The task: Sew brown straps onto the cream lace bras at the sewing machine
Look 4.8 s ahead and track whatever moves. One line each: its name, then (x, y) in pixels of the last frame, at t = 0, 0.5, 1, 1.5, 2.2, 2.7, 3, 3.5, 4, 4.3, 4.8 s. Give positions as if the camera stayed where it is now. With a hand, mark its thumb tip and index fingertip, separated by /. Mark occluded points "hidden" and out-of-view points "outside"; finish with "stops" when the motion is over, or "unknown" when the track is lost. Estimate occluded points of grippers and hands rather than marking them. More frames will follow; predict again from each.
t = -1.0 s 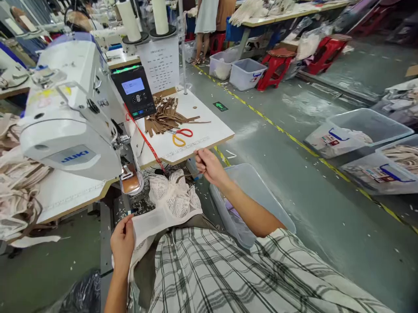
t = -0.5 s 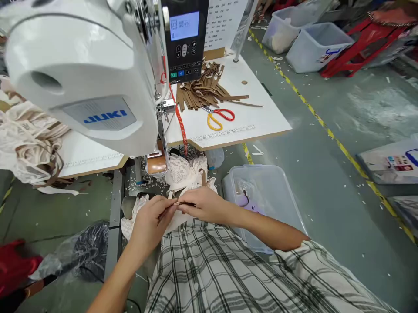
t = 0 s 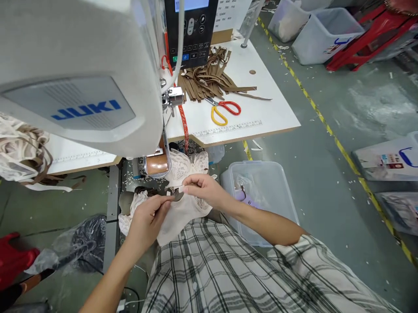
cream lace bra: (183, 198) (169, 198) (175, 189) (177, 186) (180, 188) (179, 191) (178, 190) (179, 189) (168, 189) (169, 187) (161, 186)
brown strap: (178, 196) (186, 190) (181, 181) (189, 178) (191, 178) (180, 191) (182, 193) (184, 193) hidden hidden hidden
left hand: (169, 204)/(174, 203) (165, 221)/(174, 219) (162, 199)/(164, 199) (161, 200)/(165, 202) (160, 198)/(163, 201) (164, 205)/(168, 203) (166, 205)/(169, 205) (166, 197)/(166, 203) (142, 182)/(153, 173) (141, 180)/(153, 170) (140, 178)/(155, 169)
right hand: (179, 193)/(180, 195) (179, 229)/(177, 233) (166, 209)/(165, 212) (169, 208)/(163, 212) (169, 205)/(165, 205) (173, 196)/(174, 202) (176, 201)/(173, 207) (173, 198)/(171, 199) (160, 165)/(169, 169) (160, 164)/(168, 170) (165, 165)/(156, 161)

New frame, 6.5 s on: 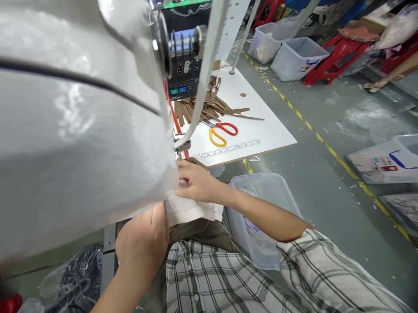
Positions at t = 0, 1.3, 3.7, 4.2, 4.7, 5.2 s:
cream lace bra: (186, 210) (183, 257) hidden (181, 231) (177, 237) (178, 230)
red and yellow scissors: (219, 130) (219, 130) (253, 162) (189, 263) (187, 270) (174, 273)
left hand: (161, 212)/(163, 204) (160, 248)/(168, 236) unknown
right hand: (177, 186)/(162, 185) (179, 264)/(188, 266) (240, 163)/(242, 150) (198, 252)/(189, 231) (202, 260)/(190, 235) (189, 253)/(180, 234)

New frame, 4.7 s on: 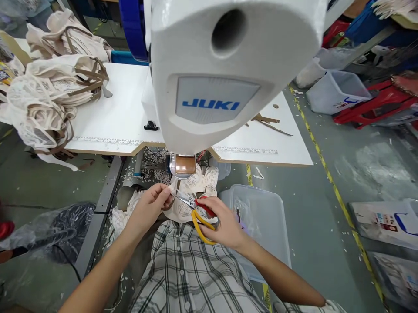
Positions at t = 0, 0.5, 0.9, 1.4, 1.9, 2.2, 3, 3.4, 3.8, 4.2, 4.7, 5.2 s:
cream lace bra: (188, 196) (189, 191) (184, 198) (186, 203) (203, 204) (203, 180) (203, 173) (203, 173) (202, 173) (197, 174) (191, 176) (190, 187)
brown strap: hidden hidden (165, 192) (181, 182) (201, 168) hidden hidden hidden hidden hidden hidden hidden
red and yellow scissors: (199, 213) (192, 209) (220, 188) (242, 140) stops
left hand: (171, 188)/(170, 199) (171, 188)/(170, 197) (158, 186)/(160, 184) (164, 191)/(164, 195) (189, 179)/(188, 193) (185, 175)/(186, 168) (181, 169)/(180, 164) (182, 169)/(182, 162) (179, 168)/(179, 162) (173, 166)/(173, 163) (166, 165)/(169, 163) (168, 170)/(171, 167)
right hand: (200, 224)/(196, 201) (191, 215)/(187, 198) (218, 188)/(217, 179) (208, 179)/(203, 170) (200, 172)/(198, 176) (198, 151)/(200, 152) (193, 139)/(199, 145) unknown

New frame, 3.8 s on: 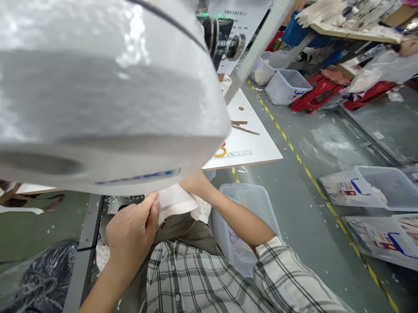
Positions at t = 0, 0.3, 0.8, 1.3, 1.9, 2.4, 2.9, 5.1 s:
cream lace bra: (180, 202) (174, 205) (168, 208) (169, 223) (174, 230) (179, 235) (181, 232) (201, 219)
brown strap: hidden hidden hidden hidden (195, 252) (177, 220) (149, 221) (95, 249)
left hand: (153, 203)/(154, 193) (146, 203)/(148, 196) (137, 204)/(143, 198) (140, 210)/(145, 202) (165, 239)/(169, 239) (168, 241)/(170, 251) (163, 249)/(167, 247) outside

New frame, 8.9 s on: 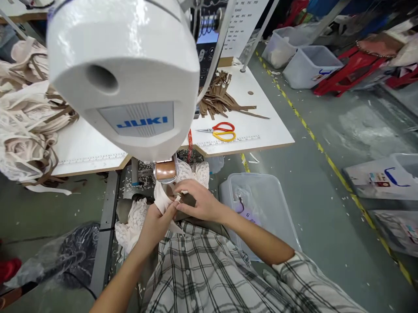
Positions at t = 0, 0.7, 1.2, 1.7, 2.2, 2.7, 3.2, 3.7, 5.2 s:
cream lace bra: (178, 190) (175, 191) (176, 190) (177, 191) (177, 190) (180, 188) (181, 186) (179, 184) (161, 174)
brown strap: (171, 190) (170, 188) (174, 189) (176, 188) (176, 188) (181, 187) (181, 188) (182, 185) hidden
left hand: (178, 202)/(176, 211) (174, 199)/(171, 189) (179, 206)/(175, 197) (179, 202)/(177, 197) (178, 200)/(175, 201) (183, 205)/(181, 200) (183, 203)/(180, 198) (183, 196)/(178, 195) (167, 190)/(166, 172)
right hand: (178, 207)/(177, 194) (180, 200)/(175, 200) (181, 203)/(180, 203) (182, 201)/(181, 202) (186, 198)/(182, 199) (190, 201)/(191, 199) (187, 203)/(187, 203) (184, 200)/(183, 200) (174, 165)/(168, 162)

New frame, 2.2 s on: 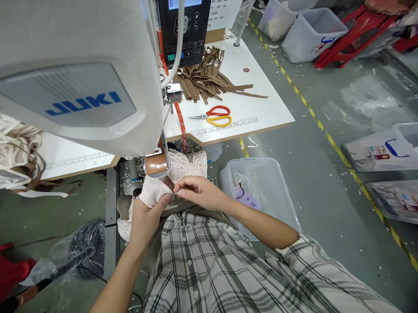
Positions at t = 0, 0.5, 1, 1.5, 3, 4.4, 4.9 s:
cream lace bra: (170, 184) (172, 182) (173, 180) (171, 178) (149, 169) (166, 167) (191, 167)
left hand: (170, 195)/(169, 196) (176, 199)/(175, 194) (176, 198)/(174, 192) (175, 191)/(171, 189) (158, 185)/(156, 166) (158, 181)/(154, 162) (154, 179)/(152, 159)
right hand: (179, 192)/(175, 193) (183, 194)/(184, 192) (181, 197)/(181, 197) (177, 194)/(176, 194) (160, 159)/(155, 155) (155, 137)/(154, 125) unknown

